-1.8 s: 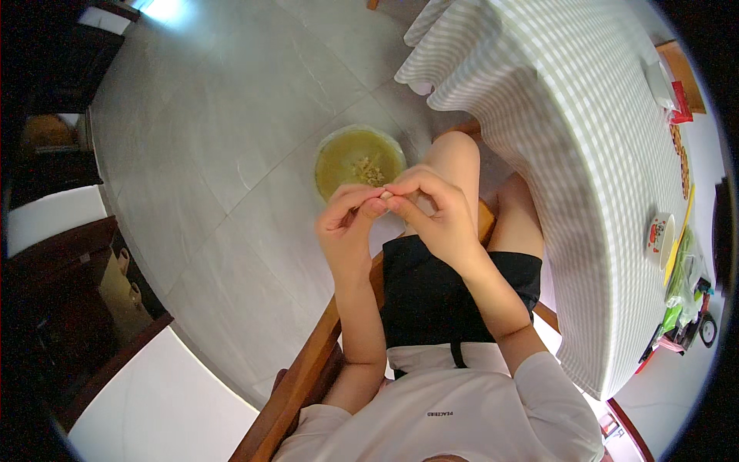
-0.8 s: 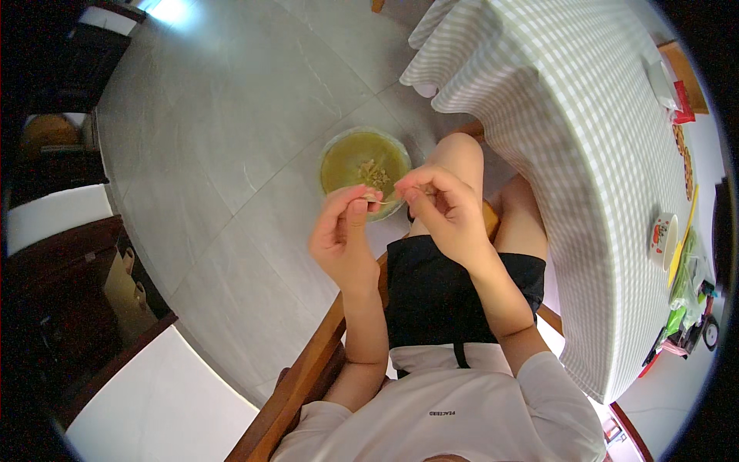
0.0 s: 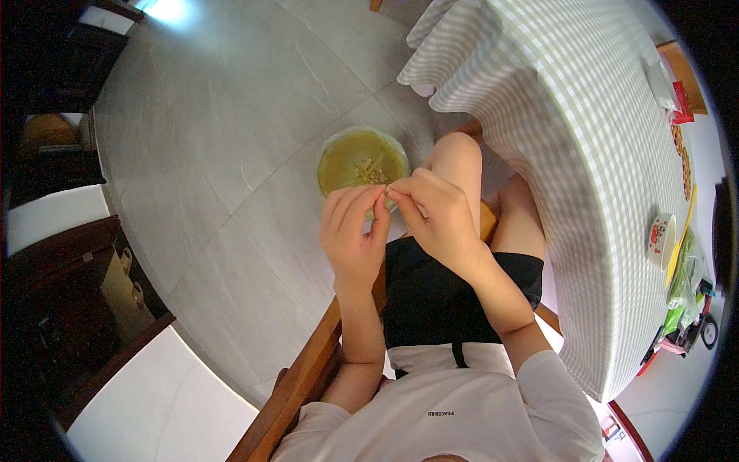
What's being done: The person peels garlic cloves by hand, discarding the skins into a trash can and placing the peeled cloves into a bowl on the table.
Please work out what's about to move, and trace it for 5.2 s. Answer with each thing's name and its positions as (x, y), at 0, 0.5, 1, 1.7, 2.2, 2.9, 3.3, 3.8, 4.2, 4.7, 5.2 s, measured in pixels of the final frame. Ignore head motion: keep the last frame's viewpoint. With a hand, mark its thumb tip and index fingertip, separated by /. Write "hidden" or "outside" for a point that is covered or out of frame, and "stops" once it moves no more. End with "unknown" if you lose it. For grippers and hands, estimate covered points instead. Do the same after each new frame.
garlic clove: (387, 191) (395, 193) (389, 202) (386, 207) (386, 202) (381, 198) (383, 191) (388, 193) (386, 201) (386, 204) (393, 201)
left hand: (379, 197)/(379, 190) (346, 198)/(353, 194) (383, 209)/(376, 195) (377, 211)/(376, 201) (378, 206)/(379, 198) (365, 197)/(369, 191) (376, 199)/(375, 191) (380, 198)/(378, 192) (376, 205)/(374, 196) (376, 207)/(376, 199) (352, 196)/(348, 190)
right hand: (398, 198)/(400, 191) (402, 200)/(400, 195) (395, 212)/(394, 208) (397, 217)/(397, 210) (390, 213)/(385, 207) (389, 200)/(388, 196) (392, 196)/(394, 192) (398, 195)/(400, 191) (397, 207)/(397, 200) (393, 204)/(390, 199) (395, 203)/(389, 207)

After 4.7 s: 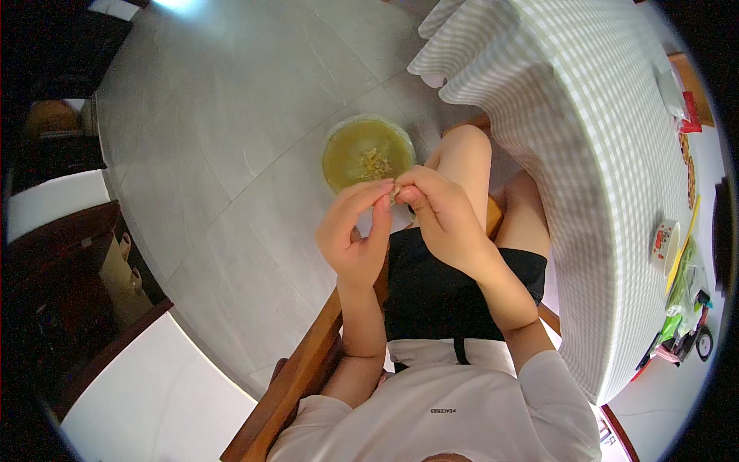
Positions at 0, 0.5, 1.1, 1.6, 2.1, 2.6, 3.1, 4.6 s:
garlic clove: (395, 193) (402, 190) (402, 196) (398, 201) (392, 199) (398, 192) (408, 175) (408, 199)
left hand: (384, 196)/(385, 187) (360, 183)/(356, 176) (391, 205)/(389, 195) (386, 205)/(383, 198) (384, 203)/(377, 199) (390, 204)/(385, 197) (392, 193)/(388, 189) (398, 203)/(399, 190)
right hand: (403, 193)/(399, 188) (405, 192)/(398, 196) (412, 198)/(414, 190) (404, 202)/(403, 198) (399, 209)/(398, 189) (403, 201)/(393, 193) (416, 177)/(397, 184) (423, 201)/(426, 190)

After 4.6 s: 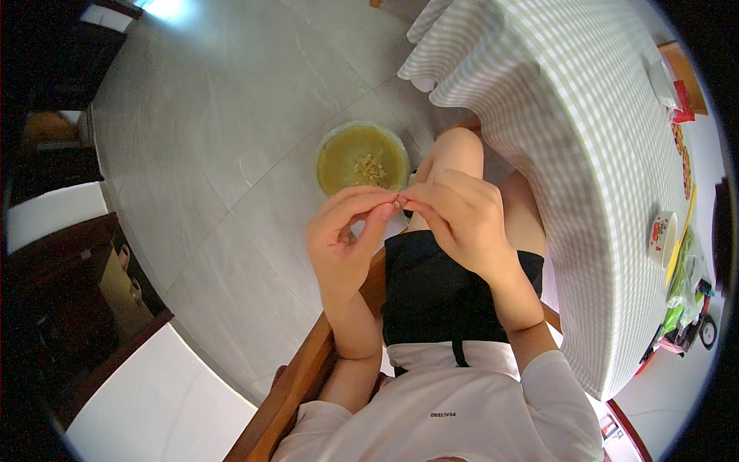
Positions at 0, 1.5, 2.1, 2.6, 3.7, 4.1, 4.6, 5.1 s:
garlic clove: (398, 203) (412, 193) (424, 208) (420, 212) (403, 240) (417, 240) (420, 232) (412, 225)
left hand: (389, 208)/(389, 195) (387, 214)/(384, 210) (351, 157)/(352, 159) (361, 151)/(372, 143) (410, 245)/(393, 234) (420, 242)/(412, 228) (402, 230)/(402, 226) (403, 223)/(404, 212)
right hand: (414, 206)/(416, 194) (413, 199)/(398, 196) (433, 209)/(409, 216) (430, 220)/(415, 213) (410, 250)/(411, 242) (424, 240)/(426, 244) (422, 228)/(421, 235) (421, 236)/(424, 228)

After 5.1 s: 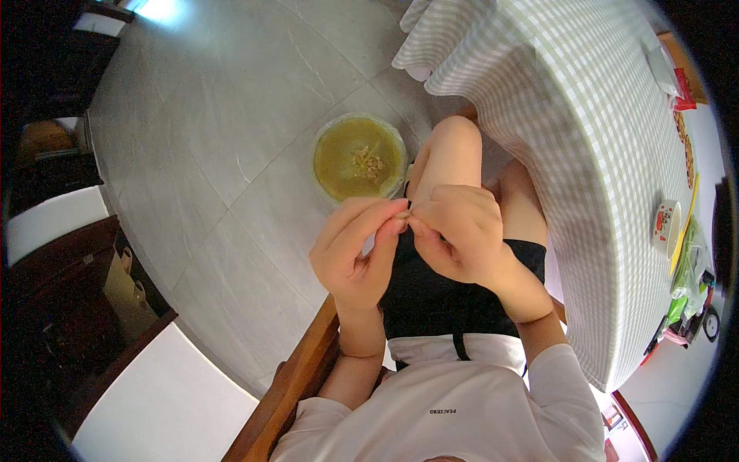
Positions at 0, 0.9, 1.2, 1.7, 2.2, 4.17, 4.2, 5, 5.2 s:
garlic clove: (405, 216) (400, 223) (396, 218) (379, 209) (379, 207) hidden hidden (410, 220) (416, 208)
left hand: (396, 214)/(396, 203) (397, 232)/(393, 215) (388, 220)/(382, 204) (370, 211)/(363, 202) (344, 197)/(352, 194) (395, 225)/(389, 217) (394, 224)/(389, 217) (389, 223)/(386, 217) (383, 222)/(382, 217)
right hand: (415, 227)/(417, 218) (414, 225)/(414, 215) (416, 220)/(407, 209) (391, 223)/(395, 215) (386, 223)/(391, 216) (420, 221)/(410, 206) (420, 221)/(409, 205) (408, 217)/(399, 204) (415, 212)/(400, 206)

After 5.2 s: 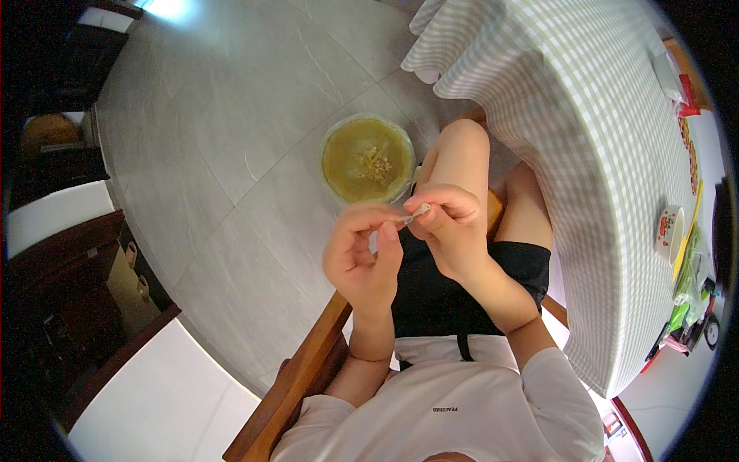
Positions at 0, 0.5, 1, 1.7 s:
garlic clove: (423, 209) (446, 220) (433, 249) (411, 260)
left hand: (390, 222)/(389, 217) (333, 161)/(344, 161) (365, 168)/(363, 165) (407, 255)/(401, 264)
right hand: (422, 213)/(407, 206) (450, 220)/(426, 232) (424, 261)/(423, 249) (411, 269)/(416, 248)

